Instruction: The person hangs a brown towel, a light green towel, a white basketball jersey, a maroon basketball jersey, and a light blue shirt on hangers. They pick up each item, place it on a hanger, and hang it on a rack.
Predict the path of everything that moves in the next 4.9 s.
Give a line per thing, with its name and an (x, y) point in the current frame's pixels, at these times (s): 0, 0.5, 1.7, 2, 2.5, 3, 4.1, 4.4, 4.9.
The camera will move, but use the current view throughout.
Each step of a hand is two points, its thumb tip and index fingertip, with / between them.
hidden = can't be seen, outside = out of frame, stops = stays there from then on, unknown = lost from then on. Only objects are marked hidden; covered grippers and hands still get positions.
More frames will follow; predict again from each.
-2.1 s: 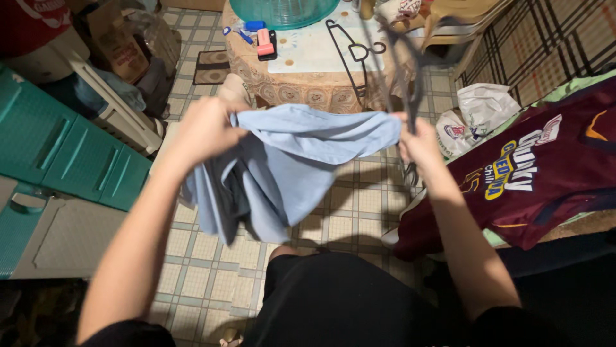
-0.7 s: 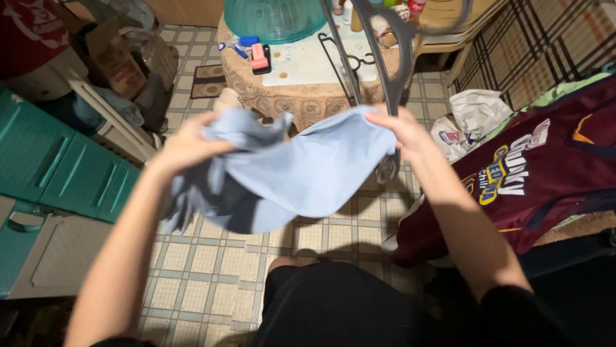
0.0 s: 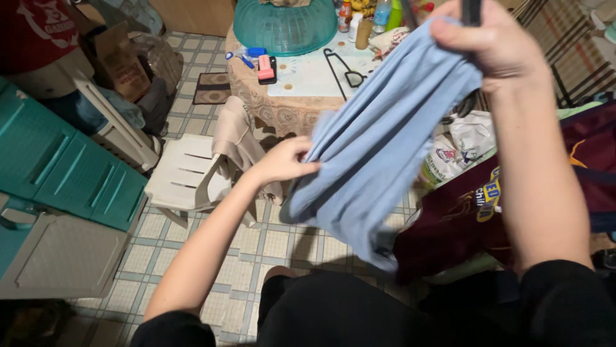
light blue shirt: (375, 154) (400, 153) (338, 171) (343, 186) (321, 162) (288, 122) (325, 158) (330, 170) (313, 181)
thick black plastic hanger: (462, 8) outside (363, 16) (331, 31) (436, 20) (372, 17) (340, 18) (341, 38) (314, 86)
left hand: (319, 166)/(315, 157) (268, 156)/(269, 154) (292, 97)/(294, 85) (337, 124)/(327, 117) (179, 99)/(171, 97) (125, 23)/(116, 28) (298, 62)/(280, 3) (295, 69)/(264, 9) (257, 95)/(237, 77)
right hand: (435, 33)/(435, 28) (512, 5)/(521, 6) (358, 111)/(360, 118) (348, 122)/(346, 128) (431, 94)/(435, 74) (436, 78)/(428, 69) (400, 98)/(404, 88) (408, 121)/(418, 106) (382, 129)/(376, 118)

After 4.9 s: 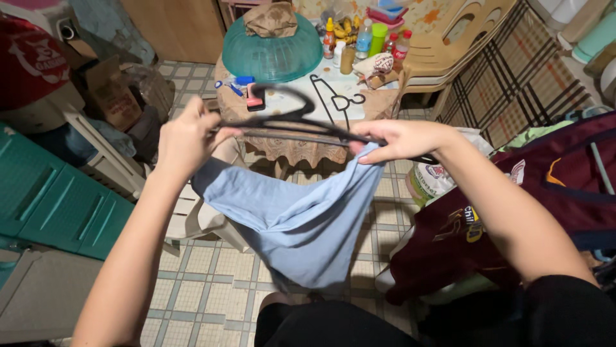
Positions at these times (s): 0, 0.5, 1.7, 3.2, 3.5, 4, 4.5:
light blue shirt: (298, 217) (287, 215) (290, 196) (299, 182) (304, 193) (304, 196) (306, 200)
thick black plastic hanger: (294, 125) (282, 120) (199, 51) hidden (261, 103) (277, 60) (275, 71)
left hand: (239, 136)/(219, 120) (228, 149)/(213, 146) (197, 113)/(195, 136) unknown
right hand: (361, 163)/(355, 152) (364, 138)/(356, 130) (390, 135)/(395, 124) (355, 126)/(363, 119) (338, 141)/(335, 133) (335, 138)/(346, 136) (319, 152)/(331, 148)

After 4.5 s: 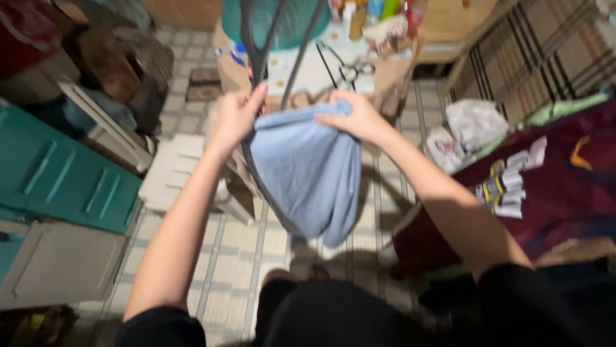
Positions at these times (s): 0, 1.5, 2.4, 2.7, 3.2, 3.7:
light blue shirt: (306, 173) (312, 181) (331, 160) (321, 161) (321, 143) (313, 159)
thick black plastic hanger: (271, 29) (292, 48) (381, 25) outside outside (364, 49)
left hand: (263, 88)/(261, 111) (288, 91)/(290, 108) (295, 80)/(284, 60) (354, 75)/(317, 44) (325, 79)/(309, 75) (318, 101)/(304, 87)
right hand: (320, 122)/(333, 117) (303, 126)/(317, 121) (347, 35)/(339, 32) (347, 14)/outside (335, 37)/(334, 27) (417, 107)/(397, 57)

